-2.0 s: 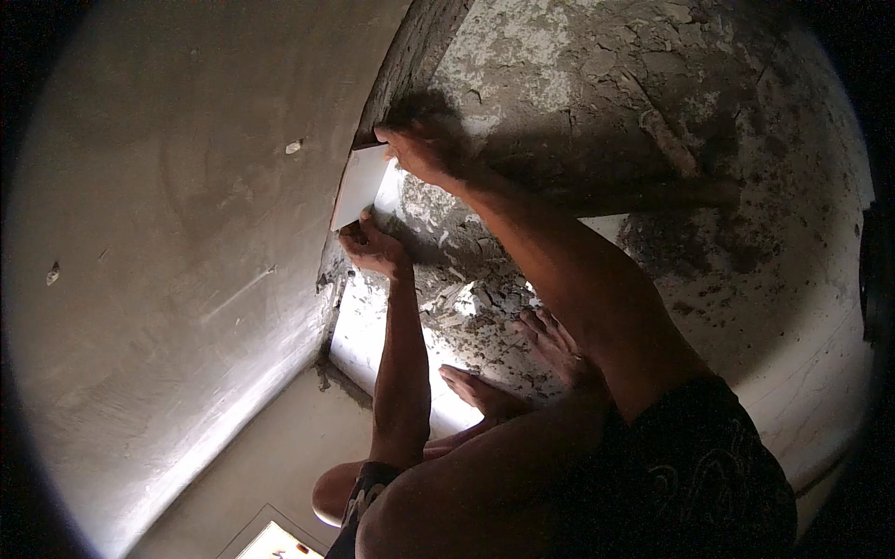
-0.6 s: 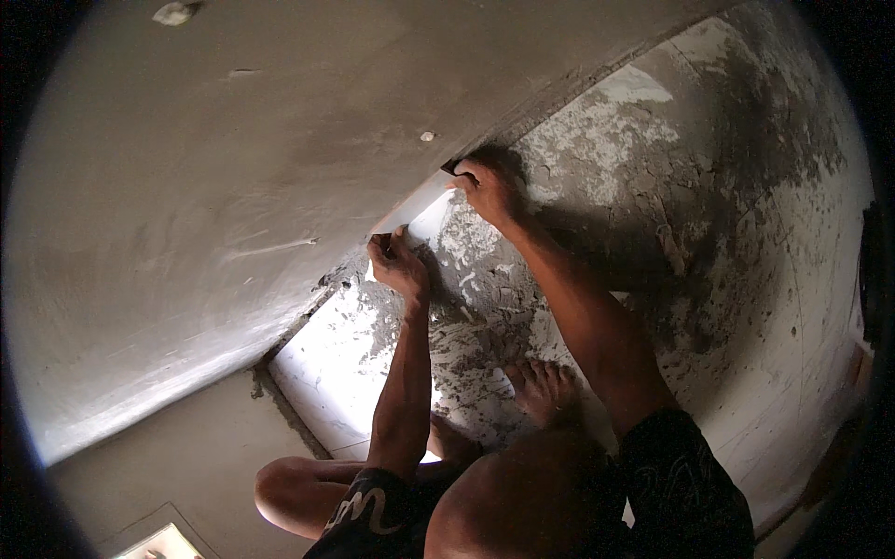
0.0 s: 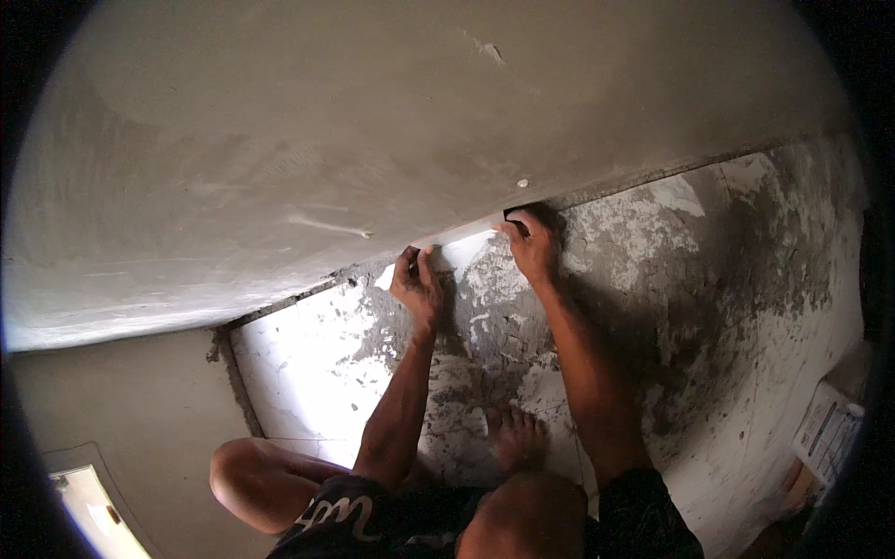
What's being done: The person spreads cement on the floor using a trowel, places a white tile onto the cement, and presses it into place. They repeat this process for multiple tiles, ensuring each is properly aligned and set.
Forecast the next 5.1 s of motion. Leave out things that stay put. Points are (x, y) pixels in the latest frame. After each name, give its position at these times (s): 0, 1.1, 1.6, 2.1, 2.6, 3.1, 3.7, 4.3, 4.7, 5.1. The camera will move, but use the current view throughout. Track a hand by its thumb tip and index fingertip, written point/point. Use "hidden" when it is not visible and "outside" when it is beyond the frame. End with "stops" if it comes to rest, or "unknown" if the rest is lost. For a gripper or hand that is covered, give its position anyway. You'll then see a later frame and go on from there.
small white rectangular tile: (459, 232) (462, 236) (463, 234) (465, 233) (467, 233) (474, 226) (446, 226) stops
right hand: (501, 224)/(508, 218) (506, 224)/(509, 222) (506, 223)/(510, 221) (510, 222)/(514, 220) (513, 222)/(515, 221) (511, 219)/(519, 217) (490, 221)/(494, 211) (484, 215)/(487, 210) (490, 217)/(492, 208) (490, 220)/(492, 214)

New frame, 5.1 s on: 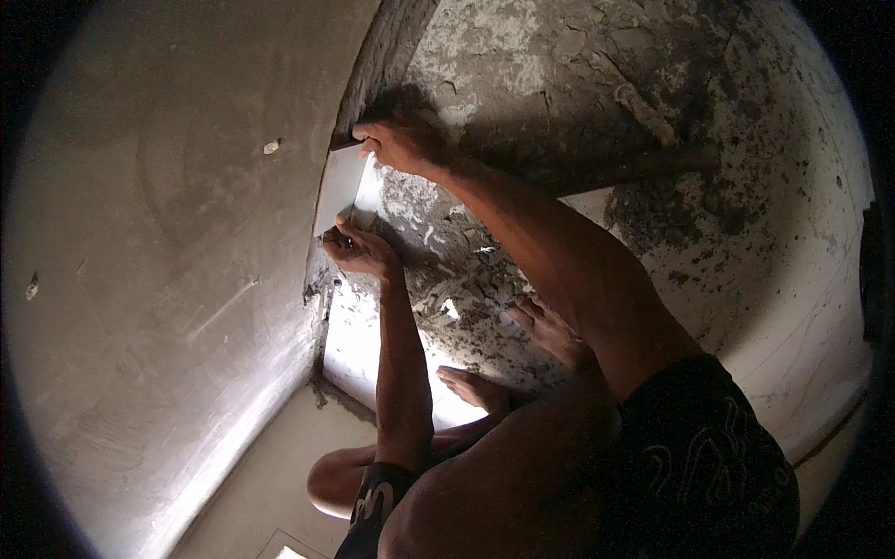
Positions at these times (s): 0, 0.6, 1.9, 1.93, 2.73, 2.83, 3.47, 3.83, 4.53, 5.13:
small white rectangular tile: (340, 186) (338, 187) (340, 191) (341, 190) (338, 187) (340, 186) (342, 188) (342, 185) (429, 184) (446, 174)
left hand: (339, 217)/(347, 229) (337, 217)/(344, 227) (338, 220)/(348, 233) (338, 220)/(349, 234) (337, 218)/(347, 230) (339, 217)/(348, 230) (341, 219)/(349, 228) (342, 219)/(354, 227) (420, 219)/(426, 225) (347, 307)/(339, 317)
right hand: (371, 148)/(368, 141) (374, 148)/(363, 139) (373, 147)/(367, 139) (375, 146)/(369, 139) (370, 147)/(364, 139) (371, 145)/(363, 137) (368, 144)/(367, 137) (373, 141)/(372, 128) (479, 149)/(482, 132) (500, 127)/(495, 114)

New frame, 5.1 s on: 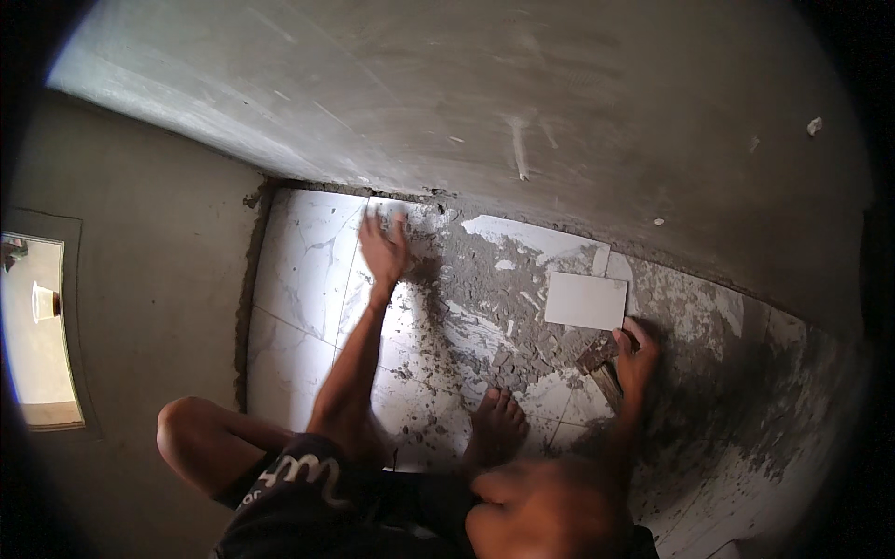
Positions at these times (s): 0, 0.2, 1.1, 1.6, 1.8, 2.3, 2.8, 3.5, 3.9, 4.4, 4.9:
wooden-handled hatchet: (607, 383) (607, 383) (607, 382) (617, 422) (618, 374) (498, 279) (462, 226) (457, 232) (461, 225) (410, 266) (428, 235)
left hand: (399, 217)/(377, 206) (412, 215)/(387, 200) (303, 241)/(288, 216) (385, 211)/(352, 190) (483, 350)/(506, 317) (326, 251)/(305, 234) (320, 249)/(302, 234) (319, 248)/(303, 233) (321, 247)/(305, 231) (312, 252)/(302, 234) (313, 251)/(303, 233)
right hand: (620, 331)/(624, 322) (627, 346)/(634, 336) (586, 383)/(604, 374) (594, 427)/(600, 425) (595, 400)/(607, 398) (473, 297)/(497, 270) (449, 248)/(461, 230) (443, 250)/(457, 235) (447, 246)/(458, 230) (394, 266)/(400, 242) (416, 247)/(423, 228)

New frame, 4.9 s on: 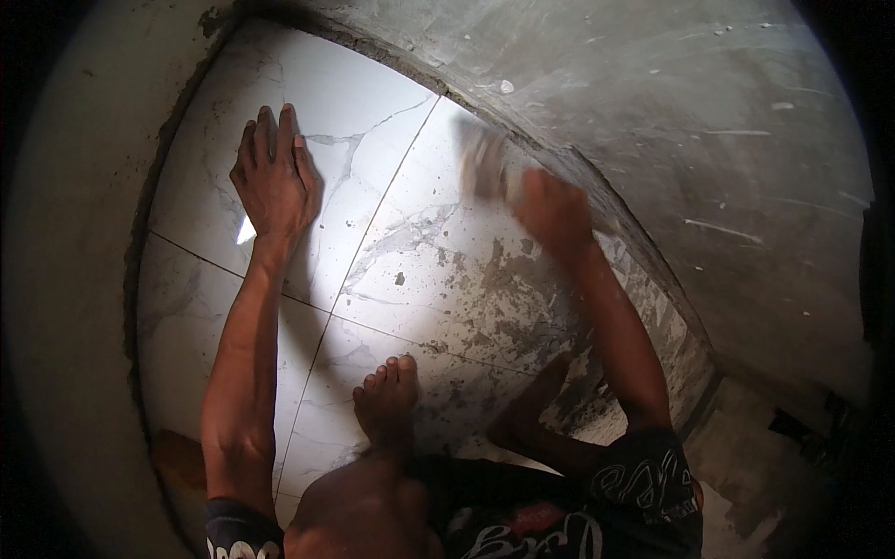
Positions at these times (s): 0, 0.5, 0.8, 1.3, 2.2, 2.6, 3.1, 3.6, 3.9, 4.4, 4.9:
wooden-handled hatchet: (515, 186) (524, 155) (531, 153) (523, 183) (525, 209) (538, 183) (542, 183) (550, 184) (564, 186) (543, 232) (572, 188)
right hand: (502, 197)/(529, 181) (513, 168)/(538, 160) (517, 174)/(542, 162) (505, 191)/(529, 172) (506, 207)/(533, 185) (521, 198)/(547, 186) (534, 201)/(555, 185) (537, 206)/(557, 192) (557, 202)/(578, 184) (545, 232)/(552, 216) (552, 207)/(576, 199)

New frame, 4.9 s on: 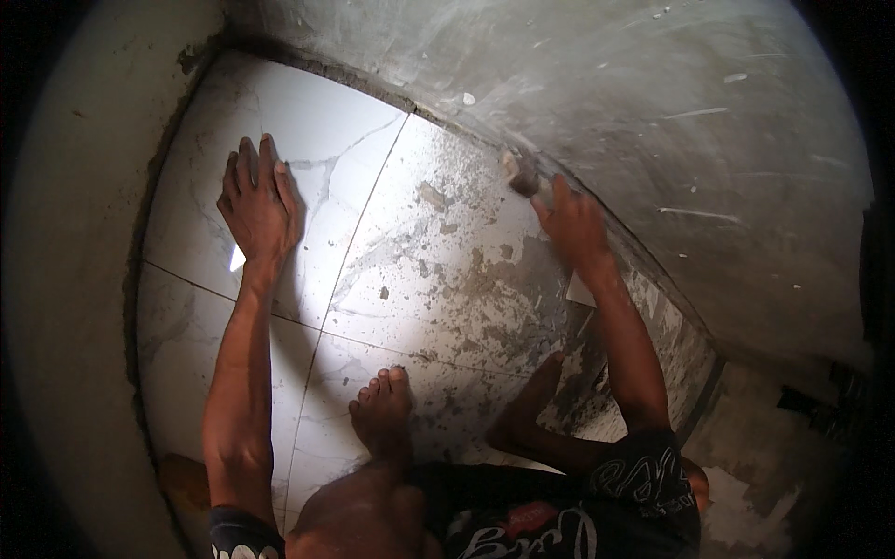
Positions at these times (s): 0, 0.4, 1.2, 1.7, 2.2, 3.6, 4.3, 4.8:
wooden-handled hatchet: (544, 191) (543, 191) (511, 221) (449, 233) (487, 168) (519, 180) (539, 189) (518, 211)
right hand: (526, 211)/(549, 201) (535, 212)/(552, 190) (503, 243)/(526, 219) (461, 220)/(477, 202) (492, 186)/(509, 170) (523, 204)/(531, 193) (540, 215)/(546, 204) (512, 226)/(531, 209)

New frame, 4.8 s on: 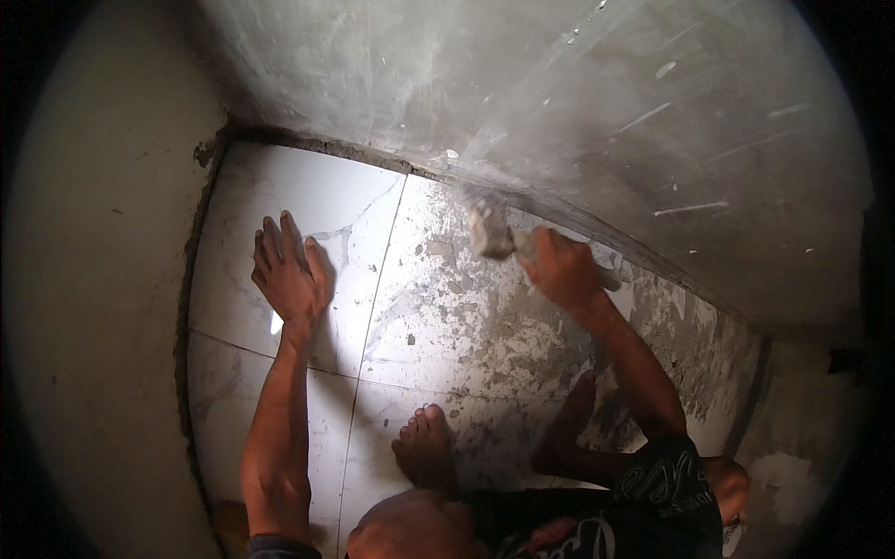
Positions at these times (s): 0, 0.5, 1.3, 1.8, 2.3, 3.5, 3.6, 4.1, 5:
wooden-handled hatchet: (523, 245) (458, 274) (447, 222) (429, 187) (391, 204) (385, 214) (398, 212) (421, 215) (479, 194)
left hand: (310, 242)/(283, 215) (307, 245)/(281, 216) (301, 243)/(267, 222) stops
right hand: (520, 259)/(534, 240) (466, 258)/(477, 250) (441, 231)/(457, 208) (433, 215)/(448, 202) (393, 226)/(414, 207) (377, 224)/(399, 206) (391, 227)/(412, 209) (428, 229)/(448, 212) (477, 221)/(493, 203)

